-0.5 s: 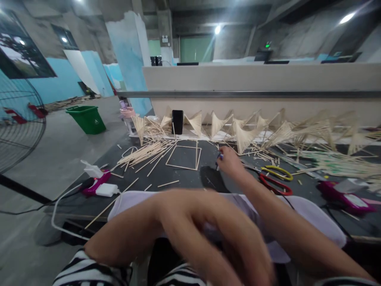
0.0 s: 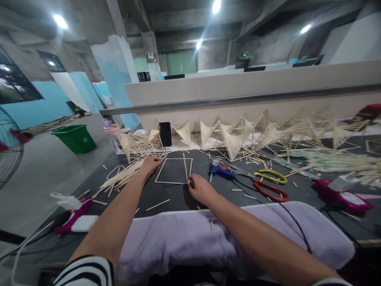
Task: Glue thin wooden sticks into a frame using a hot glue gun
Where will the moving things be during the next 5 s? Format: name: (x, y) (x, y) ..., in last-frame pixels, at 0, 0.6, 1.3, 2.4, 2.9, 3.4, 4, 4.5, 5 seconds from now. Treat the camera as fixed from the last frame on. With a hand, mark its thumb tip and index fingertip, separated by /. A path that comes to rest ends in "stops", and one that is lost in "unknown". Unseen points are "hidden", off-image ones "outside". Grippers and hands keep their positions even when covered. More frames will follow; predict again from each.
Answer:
square wooden stick frame: (175, 171) (176, 168) (175, 168) (176, 179) (174, 181) (174, 179) stops
left hand: (163, 164)/(163, 165) (168, 159)/(167, 160) (167, 158)/(165, 159) (159, 178)/(158, 175) (153, 181)/(152, 179) (154, 207)/(155, 208) (172, 203)/(172, 199) (155, 188)/(151, 190) (158, 175)/(154, 176)
right hand: (191, 186)/(189, 181) (189, 182)/(188, 181) (190, 181)/(189, 181) (198, 175)/(195, 176) (200, 171)/(202, 160) (182, 196)/(178, 195) (203, 170)/(202, 162) (200, 178)/(197, 168) (199, 179)/(194, 171)

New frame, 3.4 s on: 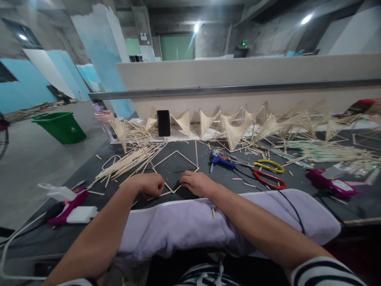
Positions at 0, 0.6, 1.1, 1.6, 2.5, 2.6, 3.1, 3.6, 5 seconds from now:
left hand: (155, 197)/(156, 198) (174, 193)/(174, 189) (156, 178)/(151, 179) (157, 164)/(153, 166) (157, 167)/(155, 168) stops
right hand: (184, 185)/(180, 184) (206, 159)/(205, 151) (201, 168)/(198, 157) (200, 169)/(195, 161) (201, 166)/(198, 158) (202, 168)/(197, 161) (199, 171)/(194, 165) (199, 172)/(196, 168) (200, 172)/(194, 160)

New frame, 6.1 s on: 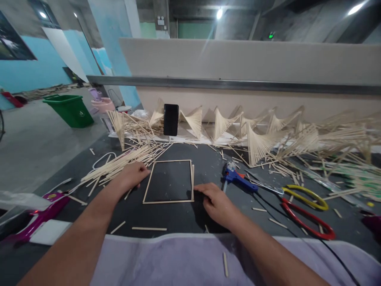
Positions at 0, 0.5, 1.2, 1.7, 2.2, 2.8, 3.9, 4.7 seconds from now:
left hand: (150, 172)/(146, 177) (147, 179)/(147, 181) (152, 179)/(151, 179) (156, 169)/(152, 173) (155, 185)/(153, 185) outside/(195, 270) unknown
right hand: (208, 200)/(192, 190) (209, 182)/(196, 164) (196, 174)/(191, 157) (242, 225)/(227, 199) outside/(236, 269) (230, 285)/(224, 283) outside outside

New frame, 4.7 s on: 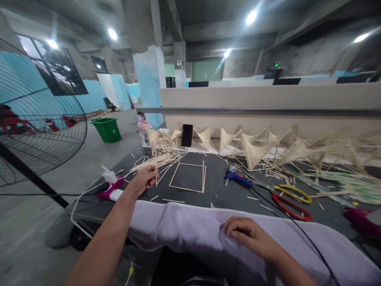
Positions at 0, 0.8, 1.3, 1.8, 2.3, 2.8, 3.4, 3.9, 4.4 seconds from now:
blue hot glue gun: (238, 178) (238, 178) (238, 178) (233, 174) (247, 171) (216, 220) stops
long thin wooden stick: (156, 174) (177, 210) (176, 188) (178, 189) (164, 185) stops
left hand: (159, 174)/(157, 175) (197, 222)/(202, 221) (185, 200)/(187, 200) (188, 201)/(190, 201) (178, 194)/(178, 192) (176, 193)/(178, 192) stops
right hand: (232, 232)/(228, 237) (213, 220)/(210, 237) (248, 190)/(243, 186) (243, 182)/(239, 171) (241, 177)/(241, 171) (212, 229)/(210, 228) (205, 226)/(210, 232) stops

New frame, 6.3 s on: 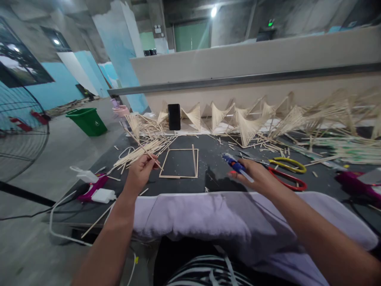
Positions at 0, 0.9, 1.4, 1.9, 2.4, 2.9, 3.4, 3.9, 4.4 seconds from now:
blue hot glue gun: (236, 165) (227, 171) stops
left hand: (156, 160)/(158, 158) (160, 164)/(163, 162) (160, 164)/(163, 163) (160, 164)/(162, 163) (160, 165)/(162, 164) (160, 167)/(163, 167) stops
right hand: (231, 173)/(239, 173) (232, 176)/(228, 168) (231, 177)/(228, 168) (230, 178)/(227, 168) (228, 179)/(227, 167) (210, 178)/(205, 178) (171, 193)/(168, 179) stops

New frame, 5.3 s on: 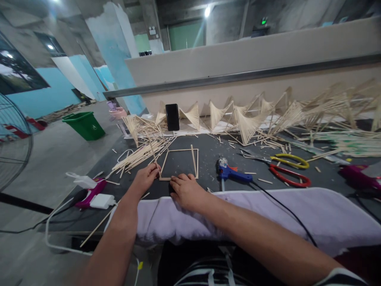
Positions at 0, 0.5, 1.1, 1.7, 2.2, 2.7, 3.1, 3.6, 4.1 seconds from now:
long thin wooden stick: (154, 156) (162, 155) (166, 156) (168, 155) (170, 158) (171, 160) (171, 158) (173, 159) (175, 161)
right hand: (171, 195)/(171, 184) (172, 194)/(171, 183) (192, 157)/(187, 151) (182, 141)/(175, 139) (177, 146)/(176, 145) (178, 146)/(179, 145) (187, 146)/(183, 145) (189, 148)/(183, 146) (188, 150)/(182, 147)

